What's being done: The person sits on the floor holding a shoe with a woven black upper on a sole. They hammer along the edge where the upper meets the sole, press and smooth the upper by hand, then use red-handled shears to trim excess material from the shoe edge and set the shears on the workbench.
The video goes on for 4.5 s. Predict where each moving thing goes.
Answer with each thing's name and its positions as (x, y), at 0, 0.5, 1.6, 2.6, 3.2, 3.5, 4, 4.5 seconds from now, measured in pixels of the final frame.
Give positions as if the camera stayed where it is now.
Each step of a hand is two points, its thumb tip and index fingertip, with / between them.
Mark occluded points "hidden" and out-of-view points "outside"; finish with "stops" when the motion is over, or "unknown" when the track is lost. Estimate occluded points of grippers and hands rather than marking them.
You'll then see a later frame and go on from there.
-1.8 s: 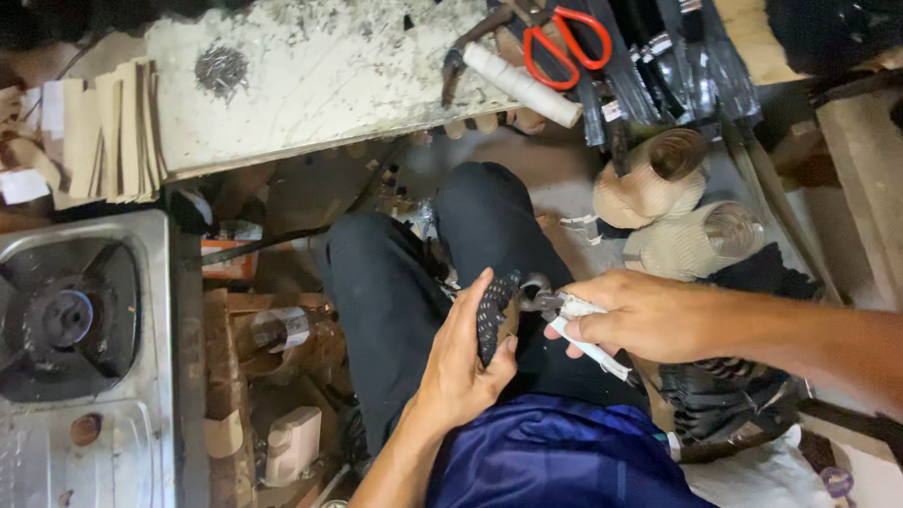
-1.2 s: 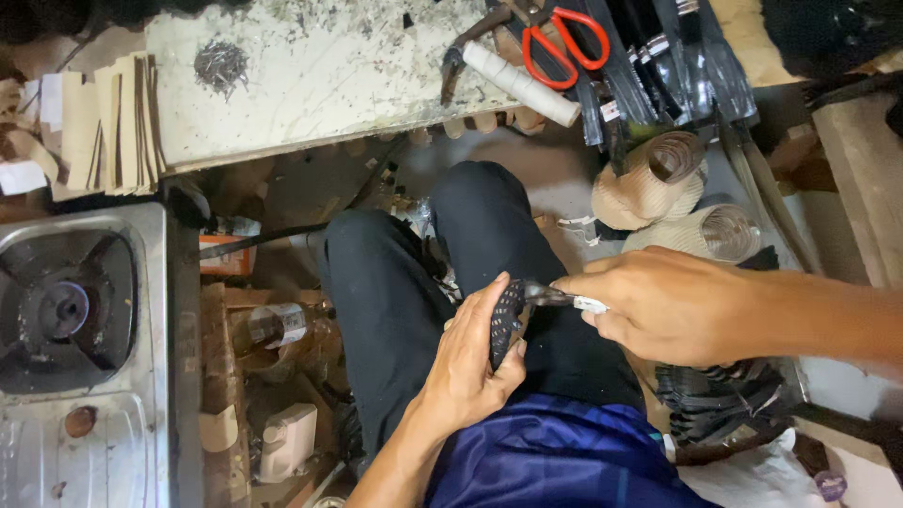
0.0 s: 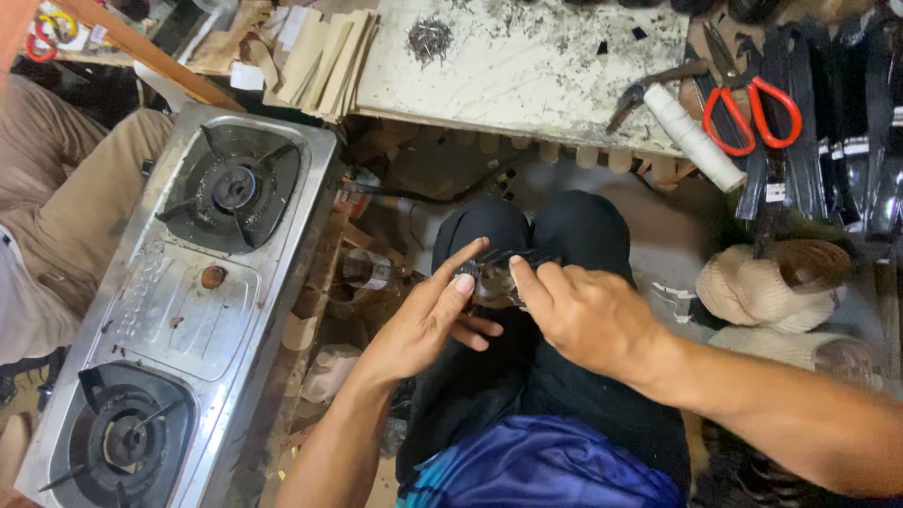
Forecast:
woven black shoe on a last: (494, 279) (523, 291) (529, 294) (526, 290) (519, 293) (530, 300) (532, 293) (532, 291)
pincers with white-wrapped handles: (516, 285) (564, 325) (566, 327) (558, 327) (550, 349) (569, 368) (573, 345) (559, 331)
left hand: (465, 278)/(483, 244) (512, 322)/(508, 270) (531, 322)/(522, 264) (523, 333)/(517, 273) (496, 319)/(501, 273) (515, 354)/(515, 296) (525, 350)/(527, 292) (519, 340)/(523, 278)
right hand: (547, 299)/(522, 256) (582, 353)/(557, 318) (607, 365)/(564, 299) (596, 362)/(559, 303) (545, 368)/(534, 333) (580, 386)/(563, 394) (583, 378)/(564, 348) (586, 359)/(553, 303)

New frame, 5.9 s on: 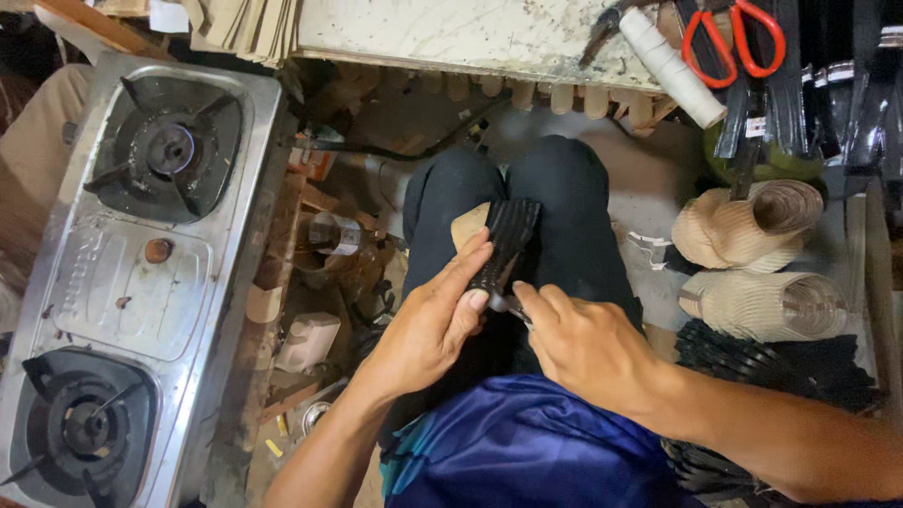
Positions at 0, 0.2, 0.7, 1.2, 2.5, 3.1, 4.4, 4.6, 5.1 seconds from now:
woven black shoe on a last: (504, 243) (496, 246) (503, 244) (501, 242) (464, 294) (491, 256) (501, 243) stops
pincers with white-wrapped handles: (514, 308) (525, 320) (526, 311) (507, 314) (518, 384) (514, 340) stops
hammer with white-wrapped handle: (660, 56) (660, 56) (660, 56) (660, 56) (660, 56) (645, 31) (572, 223) (623, 201) (705, 203)
left hand: (481, 297)/(489, 246) (470, 302)/(475, 250) (479, 306)/(483, 251) (470, 300)/(479, 256) (404, 249)/(435, 233) (483, 184)/(501, 177) (484, 159)/(516, 161) (476, 147)/(525, 164) (483, 148)/(530, 163)
right hand: (534, 331)/(522, 285) (525, 341)/(512, 317) (530, 336)/(512, 322) (520, 334)/(529, 327) (515, 391)/(530, 375) (645, 76)/(668, 31) (565, 248)/(575, 230) (619, 236)/(622, 223) (649, 230)/(633, 199)

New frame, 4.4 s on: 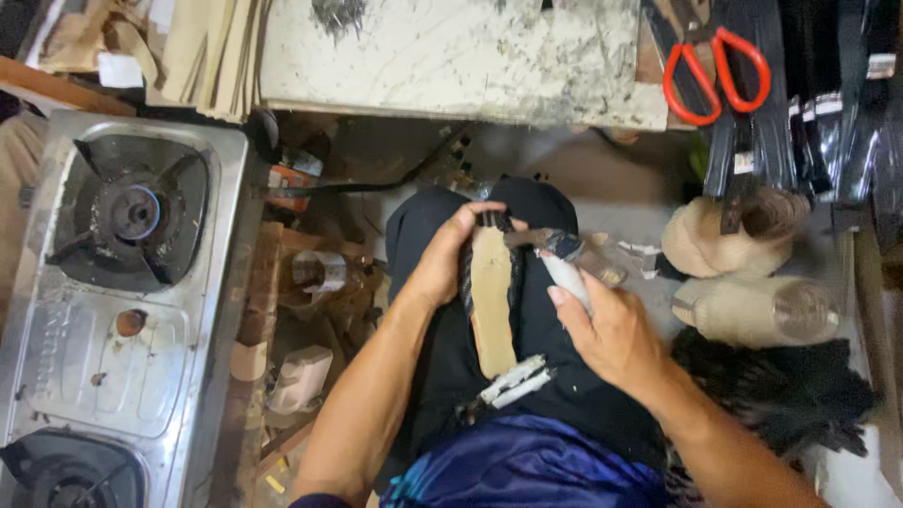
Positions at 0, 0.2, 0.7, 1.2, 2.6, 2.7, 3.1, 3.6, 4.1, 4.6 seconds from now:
woven black shoe on a last: (490, 294) (492, 291) (494, 291) (494, 290) (500, 305) (507, 307) (515, 322) (512, 321) (506, 307) (537, 333)
pincers with white-wrapped handles: (505, 387) (505, 387) (505, 387) (505, 387) (505, 387) (505, 387) (505, 387) (505, 387) (506, 414) (592, 309)
hammer with white-wrapped handle: (562, 272) (613, 262) (700, 282) (632, 275) (630, 82) (657, 117) stops
left hand: (466, 209)/(500, 206) (457, 199)/(509, 209) (464, 198)/(514, 208) (470, 194)/(519, 203) (500, 268)/(488, 207) (509, 273)/(495, 213) (497, 272)/(499, 235) (502, 299)/(504, 251) (506, 284)/(494, 225) (553, 315)/(531, 244)
right hand: (556, 299)/(564, 276) (612, 300)/(613, 282) (643, 312)/(624, 271) (562, 288)/(561, 269) (609, 143)/(622, 107) (549, 208)/(555, 179) (511, 271)/(518, 253) (539, 277)/(539, 270) (518, 434)/(504, 414) (604, 344)/(603, 332)

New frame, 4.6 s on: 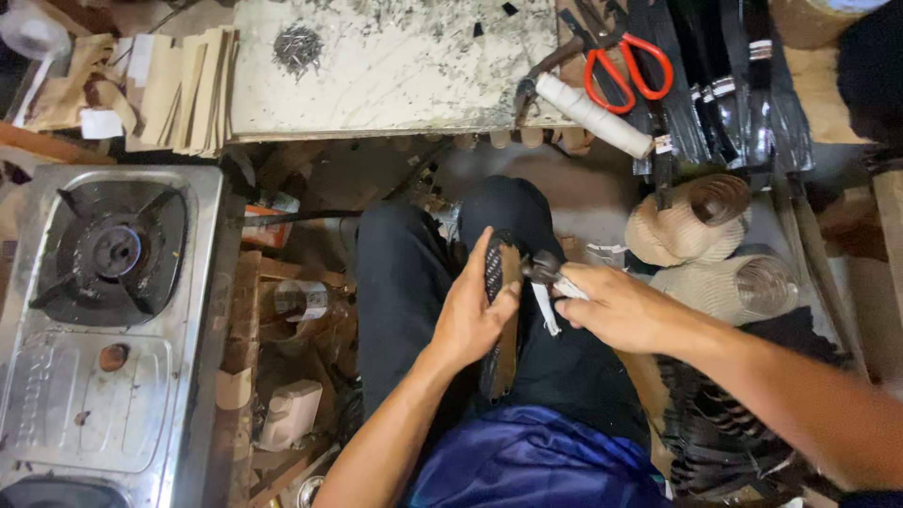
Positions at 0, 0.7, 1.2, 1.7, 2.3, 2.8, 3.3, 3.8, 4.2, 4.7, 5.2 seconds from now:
woven black shoe on a last: (501, 308) (506, 319) (502, 320) (500, 326) (508, 330) (505, 325) (516, 327) (518, 334) (517, 332) (510, 332) (509, 327)
pincers with white-wrapped handles: (553, 286) (542, 266) (555, 291) (547, 283) (543, 275) (546, 306) (550, 295) (550, 303) (547, 300) (543, 304) (544, 322)
left hand: (513, 289)/(486, 227) (529, 290)/(499, 227) (509, 263)/(507, 226) (517, 266)/(513, 226) (507, 276)/(515, 238) (500, 275)/(503, 234) (521, 276)/(518, 236) (523, 277)/(519, 240) (519, 279)/(514, 238) (515, 279)/(518, 241) (502, 297)/(507, 258)
right hand: (562, 308)/(561, 300) (563, 289)/(541, 241) (549, 303)/(540, 267) (555, 304)/(554, 254) (527, 278)/(539, 237) (541, 317)/(536, 290) (562, 323)/(559, 270) (553, 321)/(550, 274) (551, 321)/(548, 273) (550, 321)/(553, 277) (543, 336)/(534, 298)

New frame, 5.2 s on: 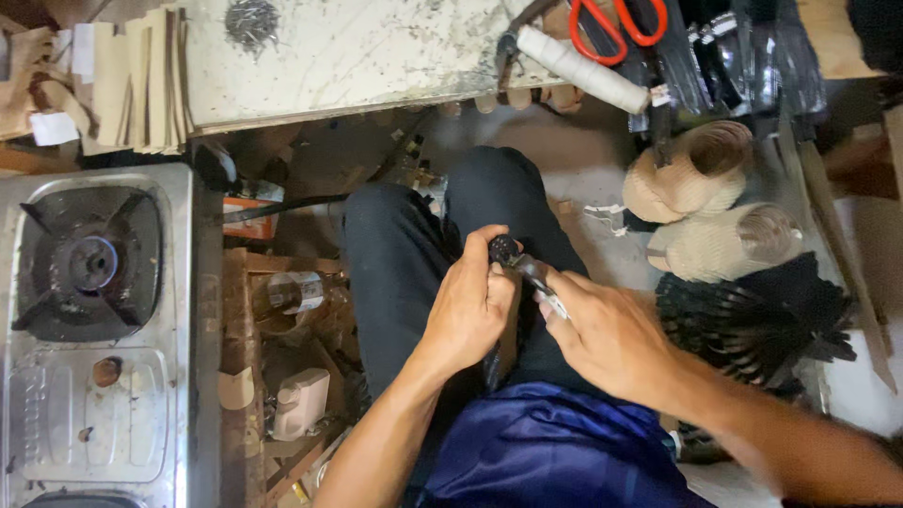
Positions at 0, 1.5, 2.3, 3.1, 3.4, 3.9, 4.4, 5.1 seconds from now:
woven black shoe on a last: (508, 303) (462, 287) (462, 280) (464, 283) (464, 284) (466, 276) (469, 285) (489, 318)
pincers with white-wrapped handles: (545, 292) (545, 346) stops
hammer with white-wrapped handle: (569, 63) (569, 63) (484, 219) (466, 217) (472, 212) (576, 173) (503, 207) (618, 219)
left hand: (498, 273)/(500, 231) (415, 205)/(459, 199) (399, 179)/(464, 178) (386, 187)/(460, 174) (394, 181)/(465, 168) (408, 185)/(463, 180) (412, 185)/(464, 180) (498, 279)/(504, 256)
right hand: (544, 309)/(531, 271) (543, 187)/(552, 149) (503, 248)/(504, 217) (478, 250)/(467, 211) (494, 255)/(493, 210) (535, 206)/(532, 190) (520, 245)/(520, 208) (628, 257)/(611, 235)

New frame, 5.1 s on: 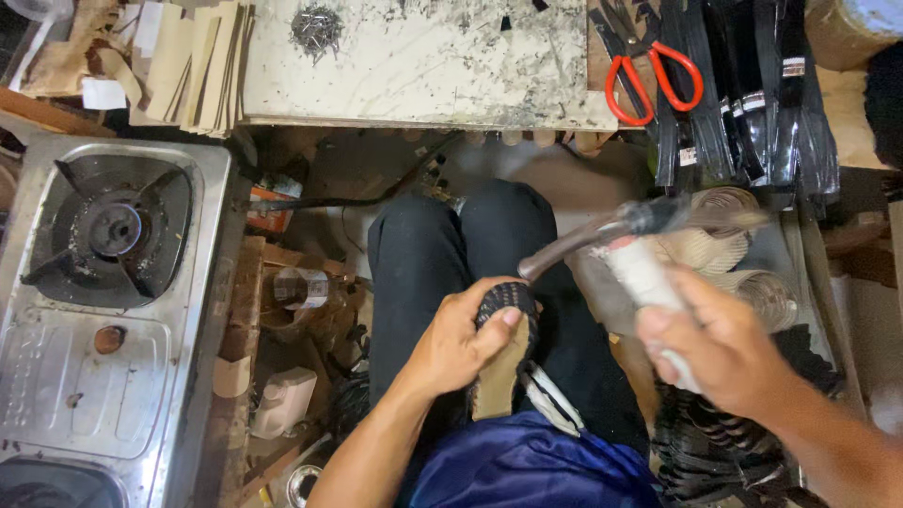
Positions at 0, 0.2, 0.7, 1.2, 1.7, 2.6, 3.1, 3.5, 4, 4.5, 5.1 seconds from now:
woven black shoe on a last: (502, 350) (514, 358) (453, 331) (439, 316) (503, 314) (506, 393) (504, 344) (510, 338) (501, 333) (510, 328) (502, 333)
pincers with white-wrapped handles: (552, 397) (552, 397) (552, 397) (576, 386) hidden hidden hidden hidden (595, 398) stops
hammer with white-wrapped handle: (643, 275) (611, 266) (596, 91) (615, 113) stops
left hand: (518, 314)/(524, 292) (533, 323)/(535, 298) (426, 279)/(443, 258) (385, 257)/(414, 254) (380, 224)/(425, 191) (445, 275)/(477, 271) (523, 389)/(486, 282) (521, 368)/(490, 264) (525, 316)/(499, 233) (531, 312)/(508, 232) (514, 303)/(484, 234)
right hand: (644, 311)/(628, 288) (626, 293)/(622, 237) (604, 139)/(609, 109) (573, 394)/(554, 356) (538, 369)/(534, 303) (548, 445)/(532, 415) (518, 373)/(511, 290) (520, 357)/(536, 282) (528, 282)/(522, 265) (532, 245)/(536, 241) (587, 424)/(579, 354)

